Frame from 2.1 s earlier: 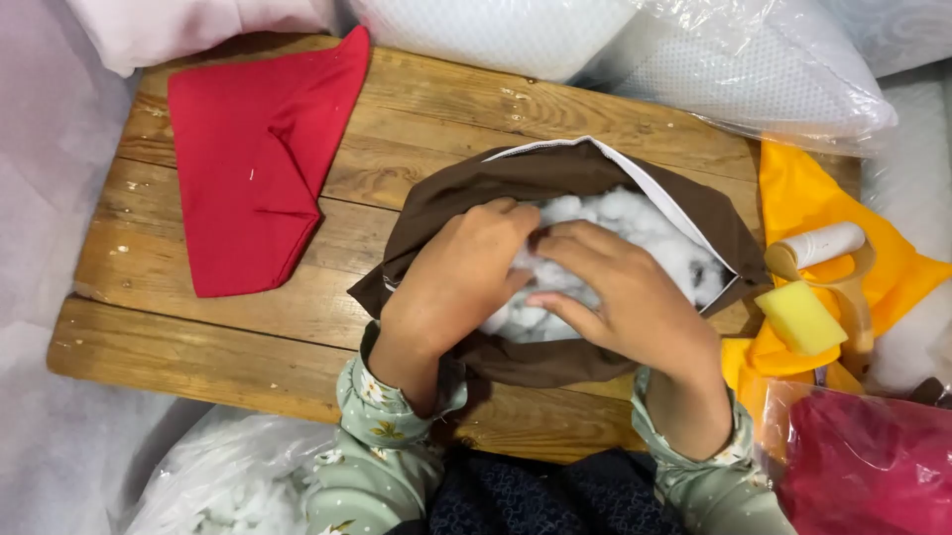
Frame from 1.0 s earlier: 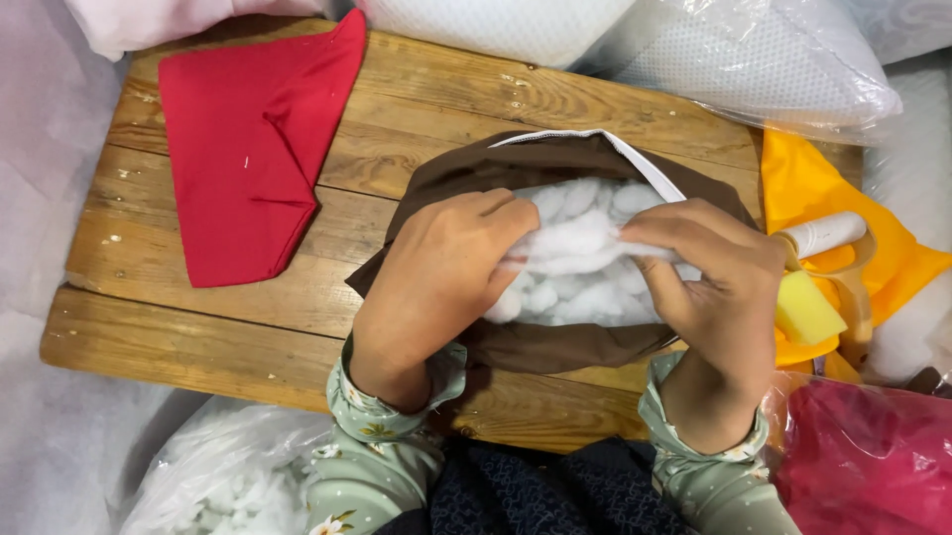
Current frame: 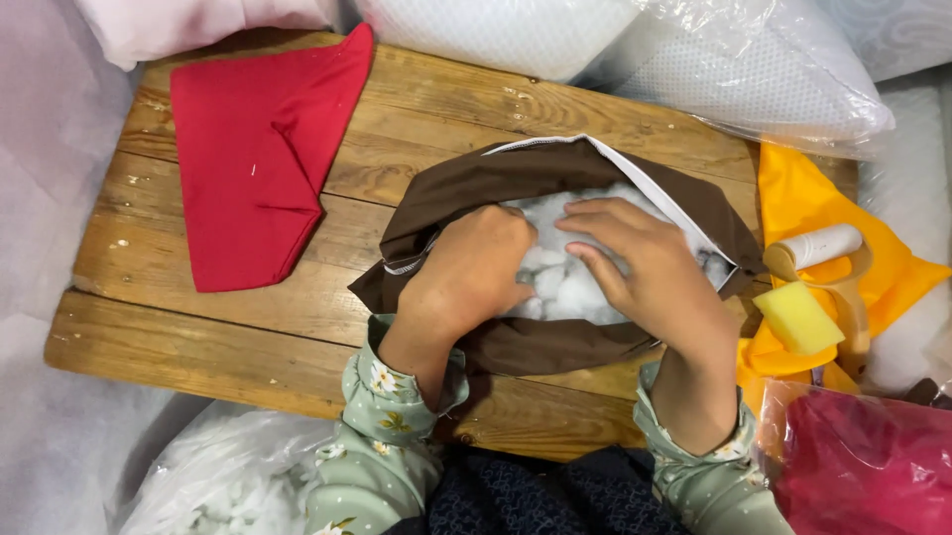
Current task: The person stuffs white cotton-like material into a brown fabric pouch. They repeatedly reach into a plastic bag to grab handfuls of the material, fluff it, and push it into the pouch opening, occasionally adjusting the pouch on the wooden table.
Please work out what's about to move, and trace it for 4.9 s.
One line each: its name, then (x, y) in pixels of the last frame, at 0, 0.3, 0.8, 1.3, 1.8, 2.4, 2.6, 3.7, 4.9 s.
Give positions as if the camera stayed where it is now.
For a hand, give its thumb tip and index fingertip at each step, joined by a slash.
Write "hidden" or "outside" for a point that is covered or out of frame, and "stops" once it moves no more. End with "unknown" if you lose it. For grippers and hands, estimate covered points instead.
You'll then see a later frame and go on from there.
brown fabric zipper pouch: (565, 257) (571, 258) (603, 219) (594, 215) (585, 215) (585, 217) (584, 208) (577, 216) (420, 354)
mass of white cotton stuffing: (580, 256) (586, 256) (576, 227) (582, 238) (581, 236) (576, 235) (596, 226) (581, 225) hidden
left hand: (529, 292)/(514, 258) (519, 285)/(516, 224) (544, 232)/(546, 169) (516, 257)/(511, 239) (547, 231)/(550, 229) (549, 254)/(551, 207) (545, 261)/(556, 199) (544, 251)/(555, 156) outside/(271, 526)
right hand: (566, 247)/(553, 230) (615, 295)/(646, 209) (597, 239)/(591, 198) (636, 235)/(623, 218) (604, 262)/(596, 217) (596, 247)/(586, 204) (671, 260)/(665, 235) (584, 256)/(573, 236) outside

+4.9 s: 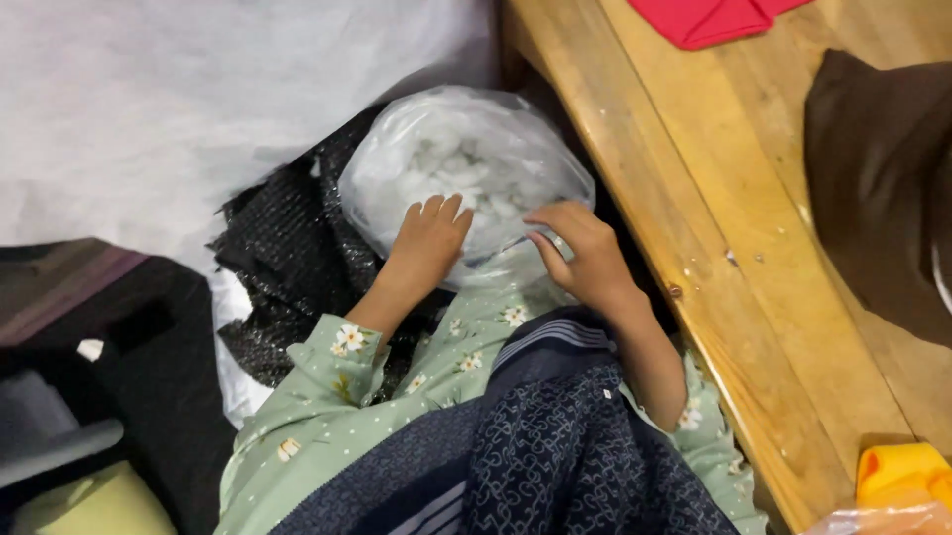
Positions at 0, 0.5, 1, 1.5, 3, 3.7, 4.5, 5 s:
handful of white cotton stuffing: hidden (453, 208) (511, 198) outside outside outside outside outside
left hand: (454, 253)/(466, 214) (463, 268)/(477, 255) (522, 243)/(501, 155) outside outside outside outside outside
right hand: (530, 230)/(525, 219) (461, 237)/(462, 226) (518, 230)/(527, 212) outside outside outside outside outside

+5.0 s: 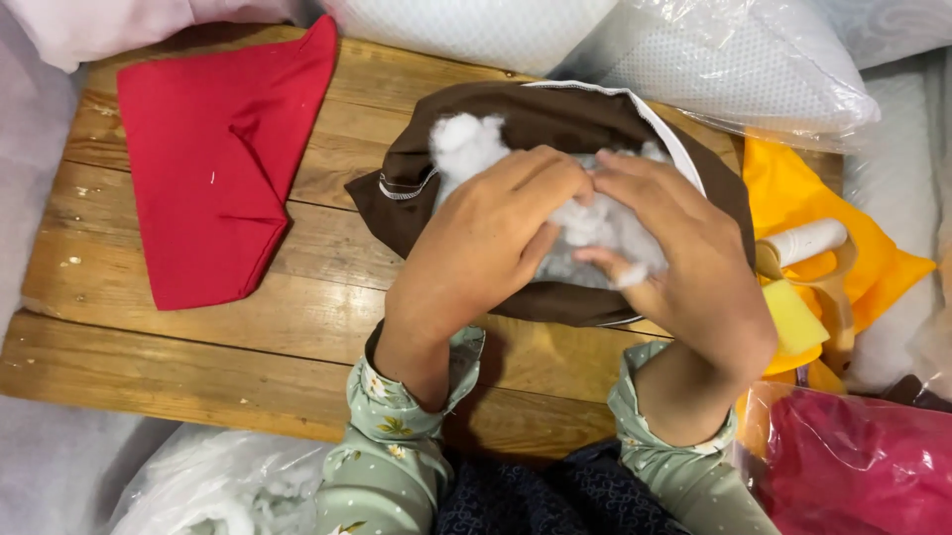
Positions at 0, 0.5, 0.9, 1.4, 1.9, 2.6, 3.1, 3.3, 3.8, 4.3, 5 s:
brown fabric zipper pouch: (553, 205) (553, 205) (553, 205) (553, 205) (553, 205) (553, 205) (553, 205) (553, 205) (576, 202) (567, 206) (587, 203)
mass of white cotton stuffing: (565, 265) (565, 265) (565, 265) (565, 265) (565, 265) (565, 265) (565, 265) (605, 262) (607, 216) (593, 217) (620, 204)
handful of white cotton stuffing: (580, 220) (624, 185) (616, 198) (603, 217) (654, 176) (639, 204) (626, 201) (602, 232) hidden hidden hidden
left hand: (543, 221)/(577, 207) (546, 196)/(577, 170) (553, 237)/(613, 126) (607, 349)/(620, 99) (627, 269)/(598, 86) (645, 208)/(638, 124) (540, 187)/(546, 155) (577, 241)/(591, 194) (592, 247)/(581, 162) (558, 206)/(547, 152) (467, 169)/(427, 176)
right hand: (575, 258)/(591, 182) (653, 170)/(673, 152) (635, 197)/(634, 159) (599, 201)/(593, 193) (676, 171)/(711, 146) (646, 192)/(647, 187) (748, 176)/(770, 167) (588, 244)/(592, 208) (618, 209)/(627, 181) (626, 199)/(631, 143) (508, 232)/(494, 190)

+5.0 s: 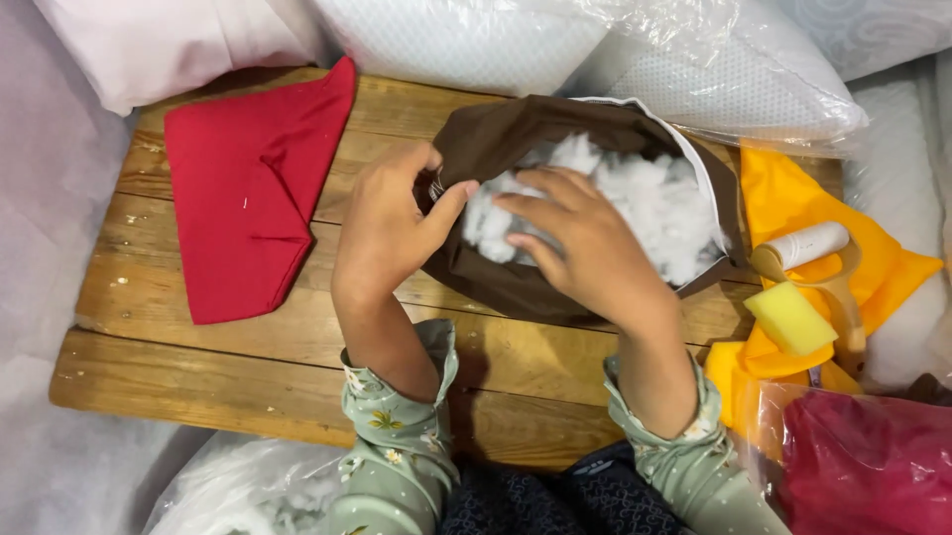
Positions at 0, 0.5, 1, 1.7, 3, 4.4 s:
brown fabric zipper pouch: (577, 211) (569, 209) (601, 234) (602, 240) (582, 298) (568, 282)
mass of white cotton stuffing: (610, 211) (586, 219) (586, 219) (593, 238) (557, 298) (568, 327)
left hand: (467, 184)/(431, 192) (434, 161)/(406, 121) (391, 187)/(399, 196) (522, 230)/(491, 241) (503, 359)/(478, 283) (460, 437)/(460, 400)
right hand: (507, 240)/(493, 203) (722, 214)/(729, 198) (812, 231)/(832, 210) (593, 295)/(589, 250) (629, 316)/(566, 229) (588, 342)/(584, 342)

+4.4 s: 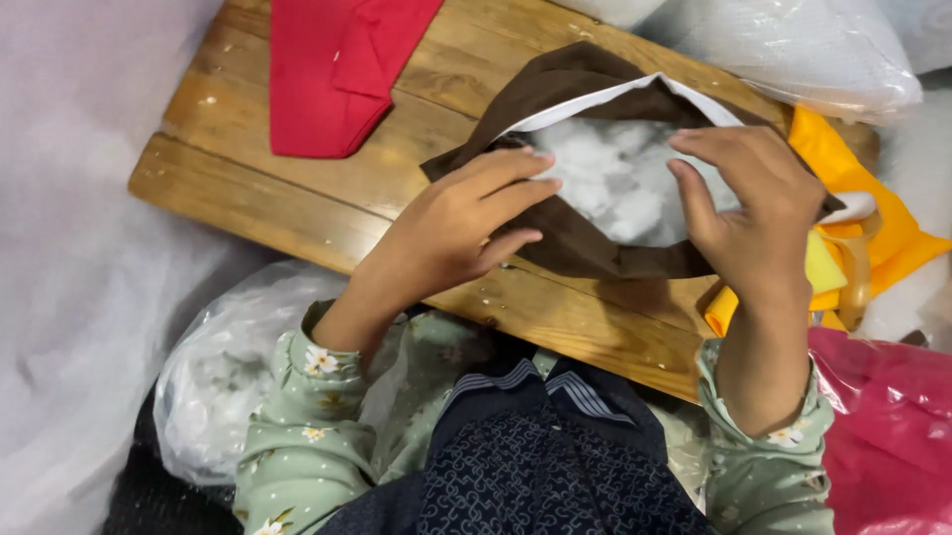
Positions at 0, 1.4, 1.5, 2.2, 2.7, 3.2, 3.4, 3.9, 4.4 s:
handful of white cotton stuffing: hidden (266, 387) (268, 378) (476, 348) (717, 154) (720, 115) (695, 120) (667, 146) (694, 139)
left hand: (539, 232)/(554, 186) (256, 437)/(229, 390) (269, 444)/(207, 382) (408, 383)/(365, 222) (623, 248)/(663, 138) (691, 138)/(697, 110) (653, 111)/(672, 104) (626, 149)/(669, 136) (693, 193)/(704, 96)
right hand: (677, 150)/(675, 147) (281, 404)/(282, 387) (285, 394)/(290, 374) (530, 397)/(521, 347) (739, 170)/(758, 130) (729, 137)/(750, 94) (726, 145)/(728, 137) (702, 150)/(699, 145) (751, 146)/(714, 120)

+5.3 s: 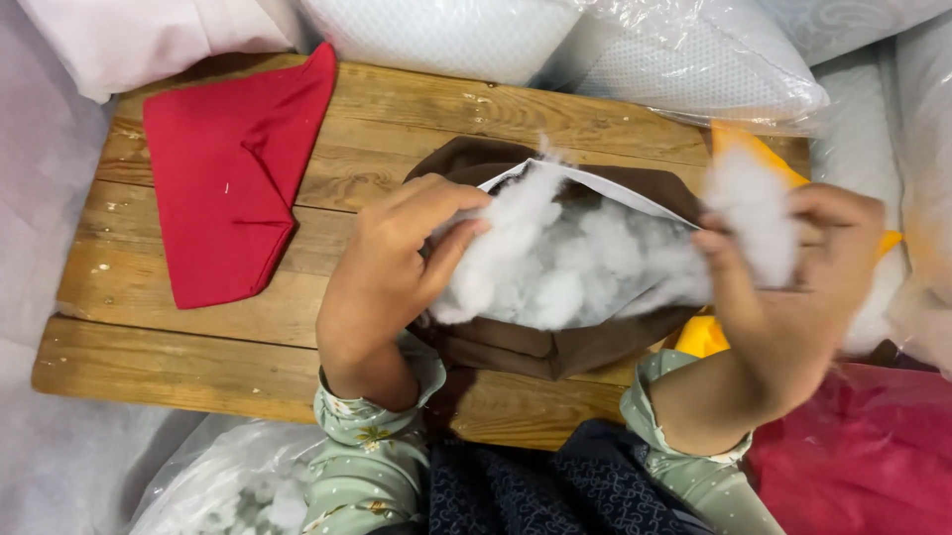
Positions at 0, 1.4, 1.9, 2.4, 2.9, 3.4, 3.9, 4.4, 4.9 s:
mass of white cotton stuffing: (588, 267) (588, 267) (588, 267) (588, 267) (588, 267) (588, 267) (588, 267) (554, 231) (557, 237)
handful of white cotton stuffing: (506, 238) (596, 239) (578, 227) (566, 243) (495, 268) (536, 250) (556, 243) hidden hidden
left hand: (482, 220)/(486, 208) (568, 260)/(511, 264) (482, 228)/(442, 248) (531, 277)/(559, 208) (510, 253)/(516, 243) (546, 252)/(531, 247) (493, 264)/(511, 247) (494, 253)/(488, 196) (511, 248)/(518, 236)
right hand: (700, 226)/(784, 202) (632, 228)/(652, 218) (701, 232)/(742, 221) (584, 263)/(608, 223) (628, 230)/(630, 193) (611, 240)/(604, 235) (685, 225)/(699, 210) (609, 226)/(615, 207) (603, 252)/(596, 230)

